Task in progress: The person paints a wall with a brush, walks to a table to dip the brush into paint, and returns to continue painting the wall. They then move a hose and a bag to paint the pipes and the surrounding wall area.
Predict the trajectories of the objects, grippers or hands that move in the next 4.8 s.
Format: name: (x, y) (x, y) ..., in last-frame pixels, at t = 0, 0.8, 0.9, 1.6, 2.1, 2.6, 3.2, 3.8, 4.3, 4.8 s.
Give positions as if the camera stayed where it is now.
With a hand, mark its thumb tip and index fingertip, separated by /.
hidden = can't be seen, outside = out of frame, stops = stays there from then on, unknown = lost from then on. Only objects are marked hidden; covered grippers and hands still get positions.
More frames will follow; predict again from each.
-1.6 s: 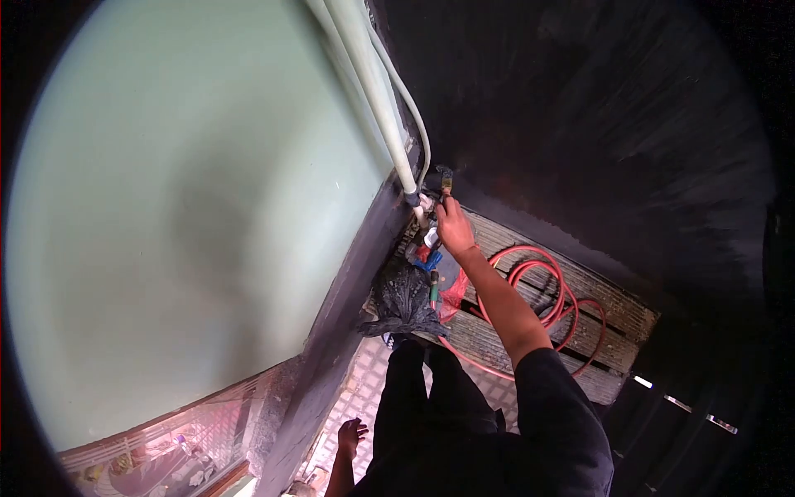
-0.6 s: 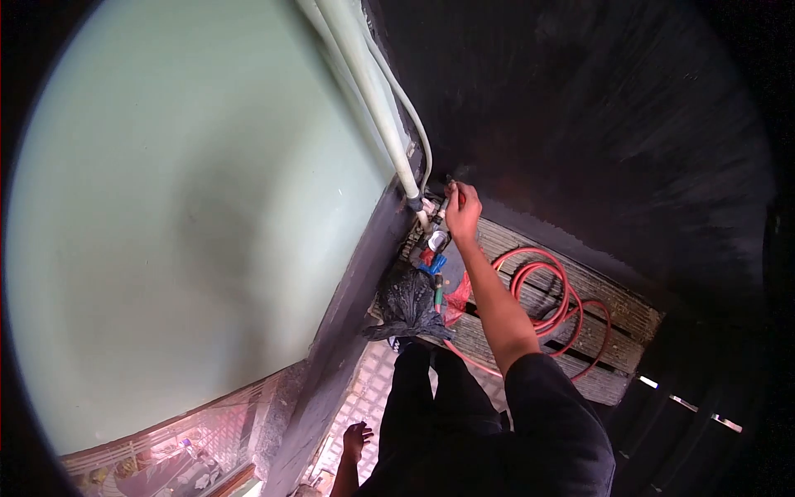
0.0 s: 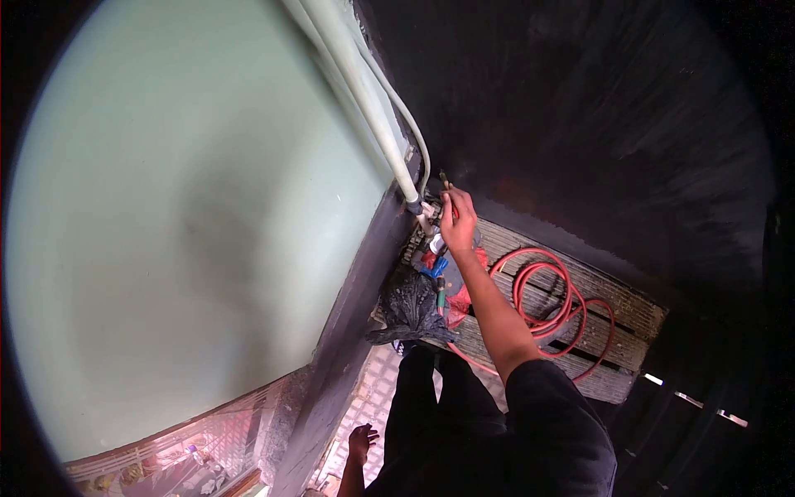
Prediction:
small paintbrush with red handle: (447, 186) (442, 190) (440, 197) (466, 196) (463, 199) (459, 206) (483, 207) (498, 205) (482, 202) (470, 214)
right hand: (450, 194)/(449, 191) (443, 204)/(443, 198) (444, 209)/(442, 201) (461, 232)/(455, 215) (460, 225)/(454, 210) (455, 232)/(452, 218) (479, 238)/(475, 223) (492, 240)/(486, 222) (481, 226)/(476, 212) (472, 232)/(466, 221)

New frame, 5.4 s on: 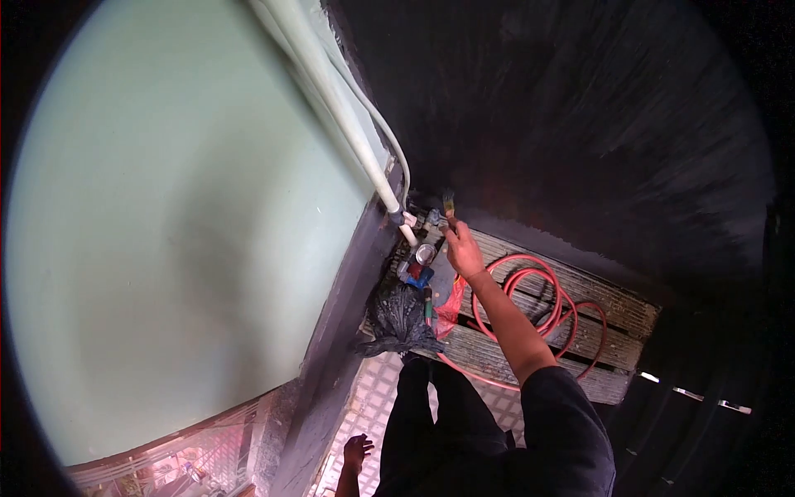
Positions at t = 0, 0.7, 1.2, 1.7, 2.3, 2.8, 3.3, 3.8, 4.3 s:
small paintbrush with red handle: (450, 211) (424, 204) (428, 200) (428, 212) (426, 212) (426, 207) (421, 211) (422, 211) (440, 216)
left hand: (364, 435)/(366, 436) (362, 436)/(364, 436) (362, 434)/(365, 435) (378, 419)/(380, 418) (406, 403)/(398, 398) (415, 398)/(407, 391) stops
right hand: (453, 240)/(444, 226) (430, 222)/(423, 210) (434, 227)/(427, 214) (431, 227)/(427, 219) (429, 238)/(425, 228) (429, 229)/(427, 220) (426, 219)/(421, 213) (429, 225)/(425, 218) (441, 242)/(438, 227)

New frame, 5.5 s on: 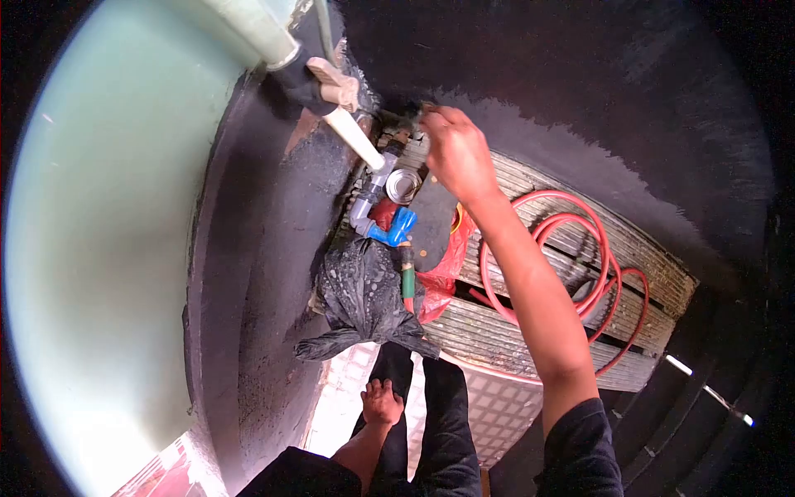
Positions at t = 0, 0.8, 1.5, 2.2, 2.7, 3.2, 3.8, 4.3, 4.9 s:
small paintbrush with red handle: (426, 113) (401, 106) (398, 100) (453, 97) (451, 131) (446, 131) (440, 131) (436, 128) (439, 121)
right hand: (436, 135)/(423, 123) (413, 119)/(409, 111) (402, 114)/(403, 107) (463, 140)/(453, 123) (454, 162)/(446, 145) (444, 149)/(448, 136) (438, 154)/(442, 141) (434, 145)/(437, 131) (441, 133)/(443, 121)

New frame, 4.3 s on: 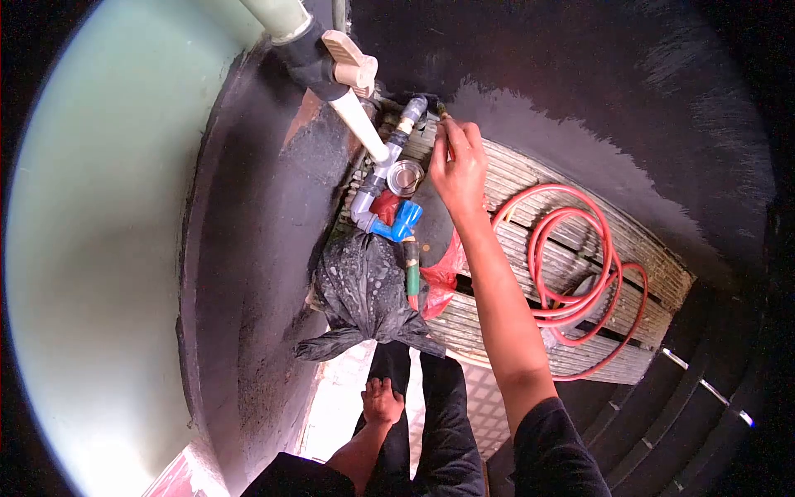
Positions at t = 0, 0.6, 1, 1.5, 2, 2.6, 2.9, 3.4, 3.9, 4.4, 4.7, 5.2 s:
small paintbrush with red handle: (445, 118) (450, 111) (452, 125) (462, 129) (496, 106) (476, 108) (457, 130) (481, 100) (451, 133) (454, 136) (468, 133) (460, 135)
right hand: (443, 136)/(446, 121) (452, 124)/(455, 111) (453, 168)/(445, 145) (450, 180)/(447, 156) (480, 152)/(475, 129) (475, 137)/(472, 125) (453, 157)/(457, 140) (474, 133)/(470, 121) (457, 139)/(455, 132) (460, 142)/(457, 136) (465, 156)/(467, 143) (462, 159)/(462, 145)

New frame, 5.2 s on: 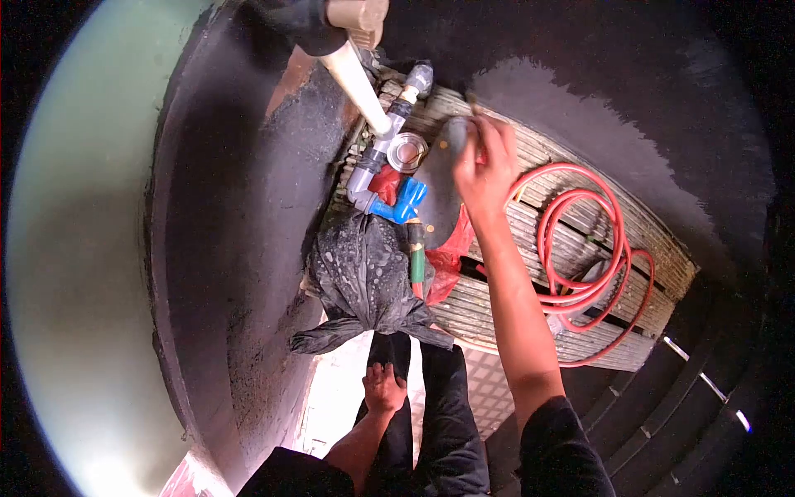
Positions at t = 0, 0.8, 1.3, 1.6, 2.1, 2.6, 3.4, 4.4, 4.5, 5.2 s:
small paintbrush with red handle: (473, 106) (471, 104) (532, 103) (495, 118) (640, 208) (484, 474) outside outside outside outside
left hand: (398, 379)/(390, 370) (395, 377)/(385, 367) (395, 377)/(386, 367) (396, 378)/(387, 366) (393, 374)/(380, 360) (335, 373)/(325, 368) (513, 461)/(508, 455) (543, 494)/(544, 490) outside/(536, 496) outside
right hand: (474, 133)/(475, 117) (472, 123)/(465, 111) (530, 145)/(525, 125) (491, 153)/(486, 135) (627, 255)/(635, 239) (499, 471)/(494, 472) outside outside outside outside

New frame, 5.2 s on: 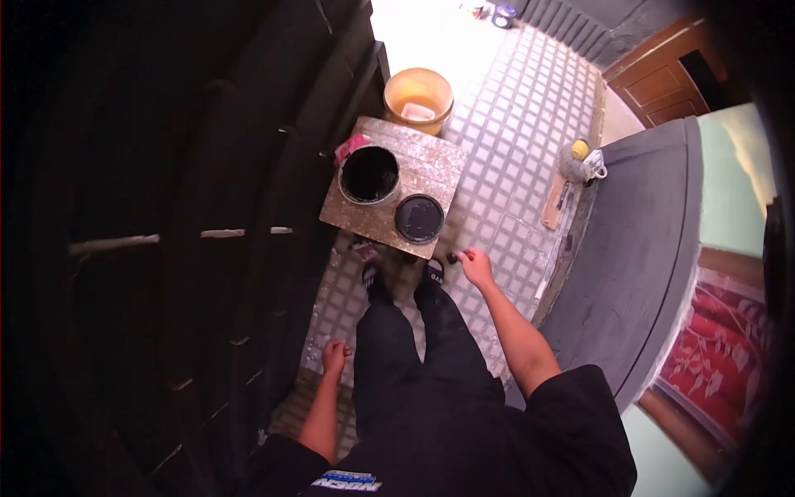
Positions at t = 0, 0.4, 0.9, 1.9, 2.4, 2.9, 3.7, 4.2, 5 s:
small paintbrush with red handle: (458, 257) (431, 207) (426, 215) (421, 222) (436, 226) (428, 227) (453, 232) (454, 218) (377, 288)
left hand: (343, 341)/(343, 343) (353, 349)/(354, 352) (342, 353)/(343, 357) (321, 349)/(323, 356) (317, 341)/(317, 346) (316, 315)/(317, 319) (318, 275)/(321, 280) (336, 355)/(344, 357) (376, 417)/(381, 413)
right hand: (461, 253)/(463, 253) (432, 223)/(430, 215) (431, 217)/(430, 217) (417, 228)/(418, 226) (436, 230)/(436, 229) (433, 228)/(433, 229) (480, 235)/(473, 237) (477, 206)/(470, 210) (386, 270)/(385, 275)

